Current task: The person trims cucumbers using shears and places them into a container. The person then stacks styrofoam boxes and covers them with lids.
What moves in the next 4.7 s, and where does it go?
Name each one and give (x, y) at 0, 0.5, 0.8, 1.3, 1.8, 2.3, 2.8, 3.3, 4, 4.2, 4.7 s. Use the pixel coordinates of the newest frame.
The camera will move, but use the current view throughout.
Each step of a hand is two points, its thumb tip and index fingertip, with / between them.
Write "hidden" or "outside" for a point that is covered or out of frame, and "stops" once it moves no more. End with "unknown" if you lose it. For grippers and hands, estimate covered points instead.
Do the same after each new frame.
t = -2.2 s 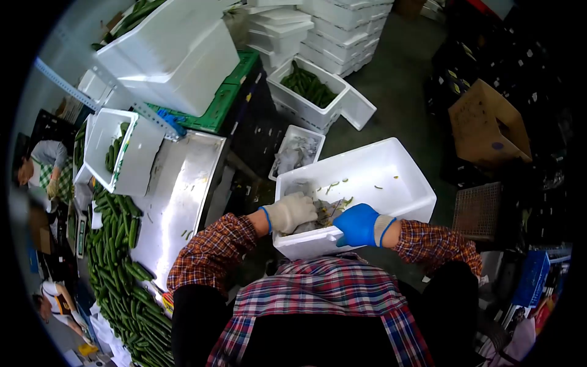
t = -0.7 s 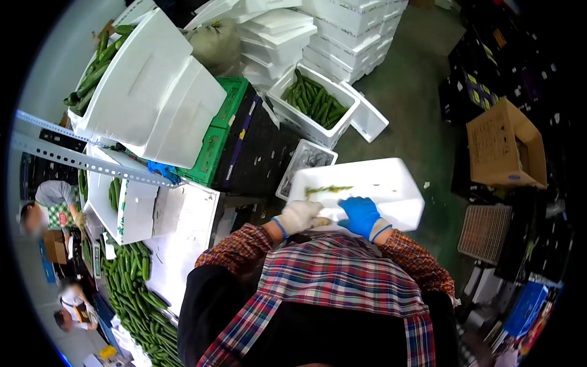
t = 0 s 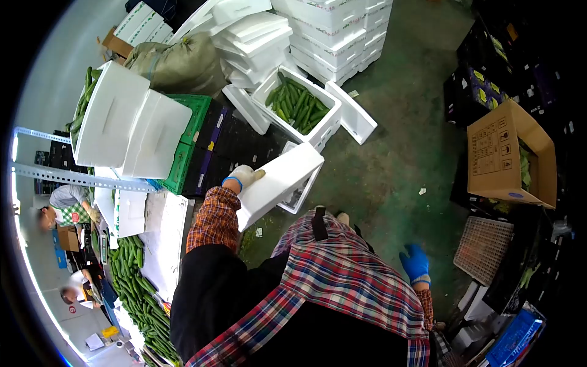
open white foam box: (275, 183) (257, 174) (255, 173) (256, 178) (272, 188) (253, 137) (167, 11) (191, 7) (182, 27) stops
left hand: (264, 171)/(250, 178) (248, 163)/(237, 169) (239, 155)/(230, 165) (232, 157)/(224, 169) (244, 163)/(234, 175) (220, 123)/(221, 132) outside outside (252, 32)/(246, 30) (294, 62)/(291, 67) (316, 44)/(315, 53)
right hand: (400, 255)/(405, 246) (393, 220)/(396, 214) (386, 167)/(388, 161) (374, 141)/(376, 138) (375, 127)/(379, 129) (418, 109)/(419, 110) (409, 97)/(409, 100) (423, 125)/(423, 128) (409, 87)/(411, 94) (399, 69)/(401, 76) (384, 2)/(386, 5)

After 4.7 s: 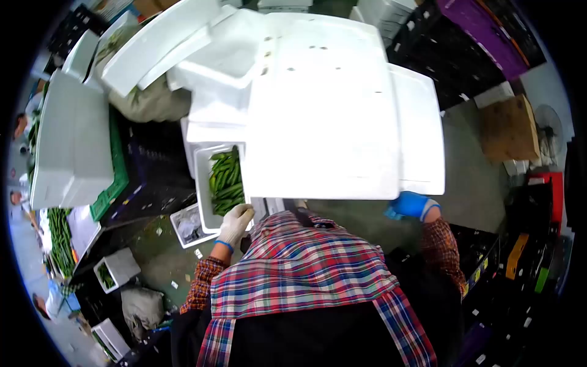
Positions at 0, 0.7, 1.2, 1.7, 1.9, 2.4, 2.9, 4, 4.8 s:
lidded white foam box: (321, 110) (314, 113) (322, 110) (300, 113) (298, 112) (304, 119) (310, 151) (304, 165) (255, 240)
left hand: (252, 211)/(250, 209) (245, 201)/(243, 197) (264, 200)/(264, 181) (249, 202)/(243, 195) (240, 192)/(227, 181) (199, 164)/(212, 150) (183, 138)/(220, 130) (181, 143)/(210, 142) (187, 307)/(188, 299)
right hand: (393, 210)/(392, 210) (393, 187)/(386, 185) (390, 55)/(379, 52) (342, 36)/(332, 34) (346, 38)/(336, 35) (396, 76)/(384, 70) (408, 128)/(398, 124) (329, 93)/(325, 98) (317, 173)/(307, 172)

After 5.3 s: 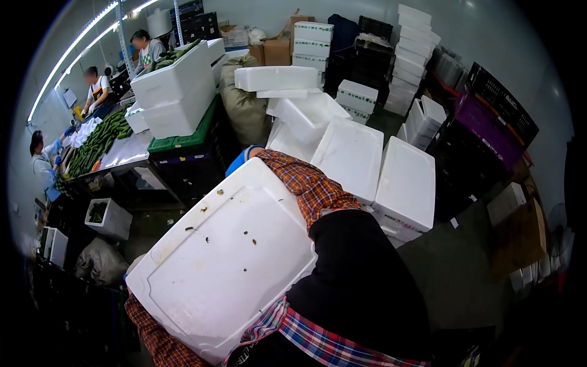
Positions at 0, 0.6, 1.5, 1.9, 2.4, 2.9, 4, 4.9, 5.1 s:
lidded white foam box: (225, 261) (186, 222) (140, 239) (126, 225) (117, 188) (116, 180) (129, 188) (125, 174) (125, 171)
red-handled shears: (95, 166) (95, 166) (95, 166) (95, 166) (95, 166) hidden (98, 182) (77, 182) (72, 179)
left hand: (151, 241)/(156, 238) (133, 224)/(137, 223) (104, 219)/(108, 218) (96, 192)/(101, 193) (98, 169)/(102, 171) (103, 159)/(107, 162) (93, 184)/(94, 179) (78, 178)/(77, 174) (72, 175)/(74, 166)
right hand: (237, 188)/(234, 195) (192, 160)/(190, 162) (140, 226)/(143, 224) (124, 210)/(127, 210) (113, 183)/(116, 184) (120, 163)/(123, 165) (144, 150)/(147, 152) (145, 143)/(148, 145) (145, 143)/(148, 146)

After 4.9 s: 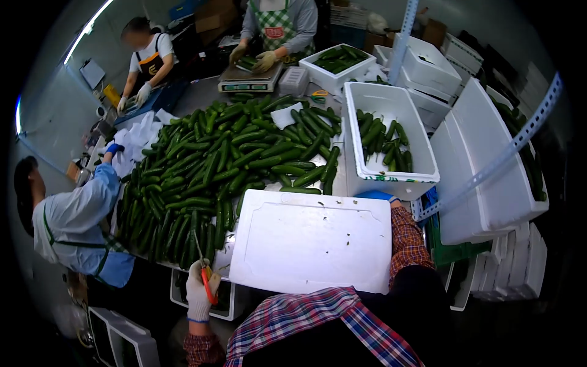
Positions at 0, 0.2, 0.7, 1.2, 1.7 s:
red-handled shears: (205, 273) (215, 291) (218, 253) (232, 271) (236, 270)
left hand: (217, 275)/(206, 262) (222, 291)/(215, 268) (225, 255)/(212, 235) (236, 266)/(223, 249) (239, 262)/(224, 251)
right hand: (358, 196)/(356, 196) (360, 197)/(358, 198) (377, 203)/(370, 205) (376, 281)/(392, 258) (383, 262)/(391, 248)

